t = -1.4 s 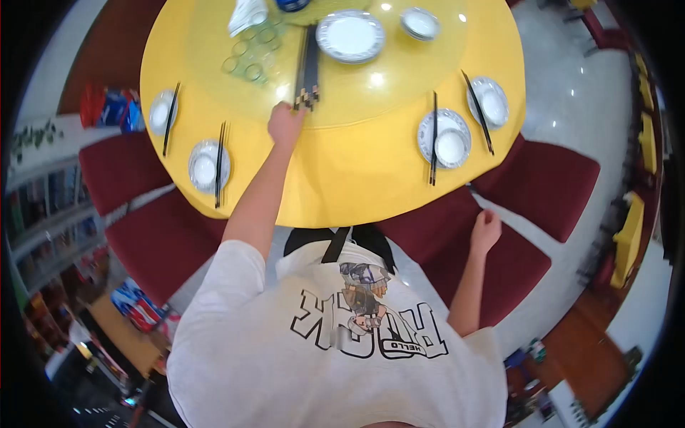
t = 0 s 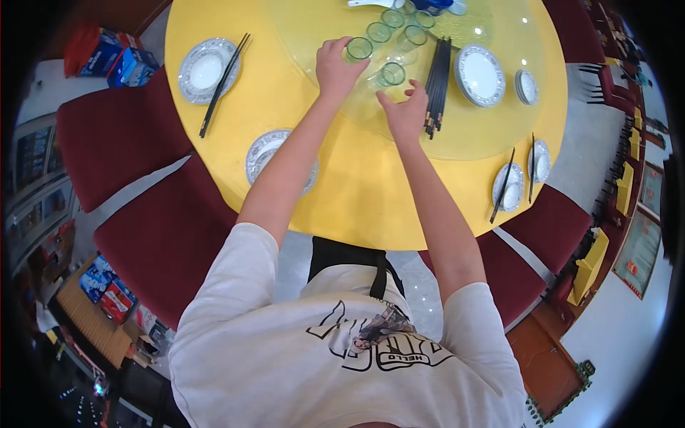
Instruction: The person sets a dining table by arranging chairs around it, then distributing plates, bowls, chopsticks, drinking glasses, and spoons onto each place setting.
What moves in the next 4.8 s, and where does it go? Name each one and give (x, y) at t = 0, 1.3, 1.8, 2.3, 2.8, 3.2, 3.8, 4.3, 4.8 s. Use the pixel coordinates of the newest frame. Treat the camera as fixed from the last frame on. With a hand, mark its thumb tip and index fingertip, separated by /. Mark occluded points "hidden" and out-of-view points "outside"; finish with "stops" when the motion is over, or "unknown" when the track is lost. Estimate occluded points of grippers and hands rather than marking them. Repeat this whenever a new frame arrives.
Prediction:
green drinking glass: (358, 50) (195, 74) (196, 75) (208, 71) stops
green drinking glass: (391, 75) (392, 86) (298, 150) (283, 175) (274, 176) (274, 177) hidden hidden (281, 175)
green drinking glass: (378, 33) (378, 33) (378, 33) (378, 33) (378, 33) (378, 33) (378, 36) (370, 54) (344, 206)
left hand: (366, 61)/(348, 41) (208, 74)/(184, 72) (203, 79)/(187, 63) (207, 79)/(200, 60) (192, 69)/(176, 60) (210, 158)/(218, 169) (384, 54)/(367, 25) (383, 63)/(369, 40) (352, 218)/(342, 191)
right hand: (379, 97)/(412, 83) (372, 89)/(396, 86) (295, 165)/(309, 138) (285, 189)/(282, 165) (281, 187)/(268, 167) (280, 181)/(273, 172) (368, 225)/(371, 219) (396, 155)/(398, 153) (386, 59)/(416, 62)

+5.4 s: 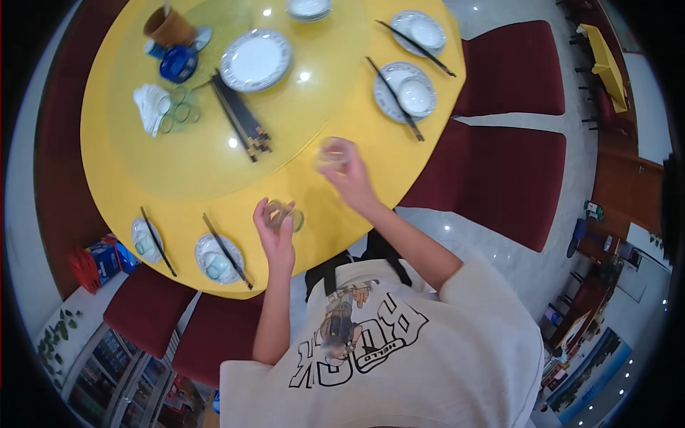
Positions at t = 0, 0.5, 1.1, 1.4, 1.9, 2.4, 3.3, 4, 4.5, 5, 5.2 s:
green drinking glass: (284, 216) (416, 93) (422, 81) (416, 83) (419, 93) stops
clear drinking glass: (333, 158) (468, 51) (428, 29) stops
white ceramic soup spoon: hidden hidden hidden hidden hidden hidden (139, 116) (152, 151) (179, 184) (233, 202) (283, 212)
white ceramic soup spoon: hidden hidden hidden hidden hidden hidden hidden (156, 148) (182, 182) (235, 199) (285, 209)
white ceramic soup spoon: hidden hidden hidden hidden hidden hidden hidden (156, 147) (183, 181) (236, 199) (286, 209)
white ceramic soup spoon: hidden hidden hidden hidden hidden hidden hidden (156, 147) (183, 181) (236, 199) (286, 209)
left hand: (290, 217)/(267, 200) (425, 103)/(413, 84) (425, 95)/(433, 80) (419, 96)/(426, 81) (427, 103)/(423, 88) (200, 184)/(201, 184) (160, 126)/(149, 123) (166, 163)/(164, 168) (192, 193)/(199, 198) (249, 227)/(245, 225) (274, 248)/(274, 246)
right hand: (320, 167)/(331, 143) (465, 53)/(471, 44) (429, 36)/(430, 19) (425, 38)/(424, 21) (450, 33)/(453, 18) (332, 230)/(337, 232) (306, 253)/(306, 253) (256, 234)/(259, 236) (197, 192)/(200, 196) (238, 204)/(231, 211) (290, 215)/(285, 222)

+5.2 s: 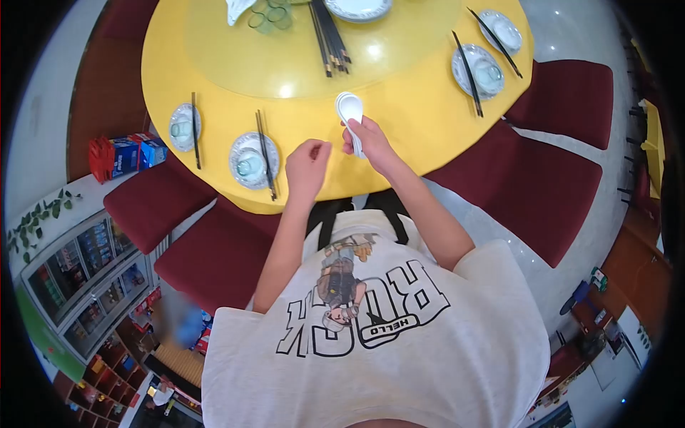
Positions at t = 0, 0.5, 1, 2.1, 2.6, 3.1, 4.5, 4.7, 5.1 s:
white ceramic soup spoon: (349, 112) (330, 193) (274, 190) (173, 133) stops
white ceramic soup spoon: (350, 112) (334, 193) (287, 190) (276, 173) (270, 169) (265, 171) (216, 162) (224, 160) (233, 159)
white ceramic soup spoon: (351, 112) (335, 193) (290, 188) (277, 173) (270, 169) (266, 171) (264, 172) (276, 170) (305, 172)
white ceramic soup spoon: (351, 112) (335, 193) (290, 188) (277, 173) (270, 169) (266, 171) (264, 172) (276, 170) (305, 172)
left hand: (325, 146)/(324, 146) (327, 194)/(319, 185) (265, 189)/(265, 186) (168, 126)/(165, 126) (173, 120)/(170, 121) (154, 132)/(157, 131) (212, 155)/(211, 152) (220, 150)/(219, 148) (233, 148)/(234, 141)
right hand: (353, 119)/(345, 125) (337, 200)/(345, 207) (291, 199)/(306, 209) (278, 180)/(272, 182) (272, 174)/(267, 181) (267, 176)/(266, 187) (266, 180)/(265, 186) (277, 178)/(275, 183) (303, 180)/(300, 181)

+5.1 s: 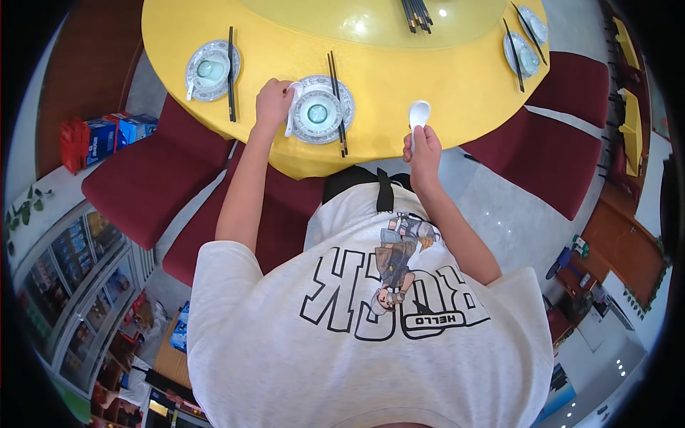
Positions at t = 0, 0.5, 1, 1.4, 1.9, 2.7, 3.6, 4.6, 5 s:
white ceramic soup spoon: (418, 118) (423, 115) (397, 109) (408, 122) (403, 125) (518, 134) (538, 48) (525, 45) (534, 53)
white ceramic soup spoon: (418, 118) (426, 115) (387, 114) (390, 118) (353, 115) (521, 73) (540, 87) (557, 102) (561, 89)
left hand: (294, 90)/(292, 84) (298, 95)/(291, 90) (277, 102)/(278, 103) (385, 125)/(386, 129) (344, 105)/(351, 108) (504, 79)/(498, 73) (532, 92)/(531, 91) (546, 102)/(543, 101) (548, 87)/(544, 85)
right hand: (417, 126)/(410, 128) (423, 125)/(414, 125) (390, 120)/(390, 122) (393, 130)/(394, 126) (406, 137)/(399, 137) (519, 141)/(514, 139) (542, 57)/(541, 52) (532, 52)/(529, 51) (558, 72)/(552, 69)

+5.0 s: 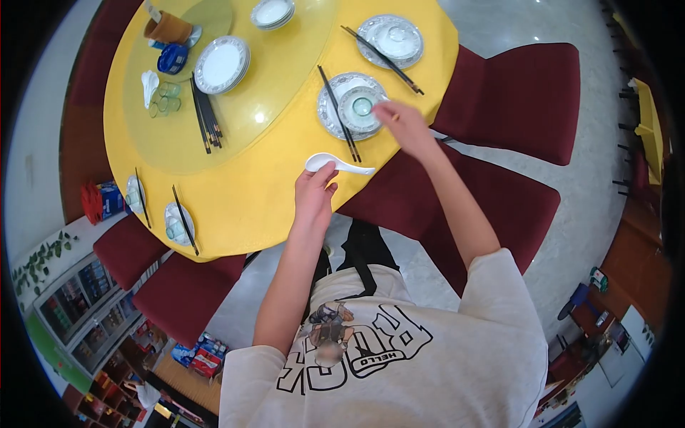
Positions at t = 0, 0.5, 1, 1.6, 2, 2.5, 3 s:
white ceramic soup spoon: (334, 164) (419, 106) (424, 24) (412, 33) (410, 40) stops
left hand: (329, 163)/(328, 160) (393, 132)/(396, 131) (297, 205)/(299, 203) (289, 207)/(291, 206) (275, 217)/(276, 216) (250, 237)/(254, 239) (223, 257)/(228, 265)
right hand: (377, 114)/(376, 112) (440, 127)/(435, 131) (434, 39)/(433, 41) (418, 41)/(418, 39) (421, 40)/(421, 39) (443, 40)/(453, 32) (277, 146)/(278, 146)

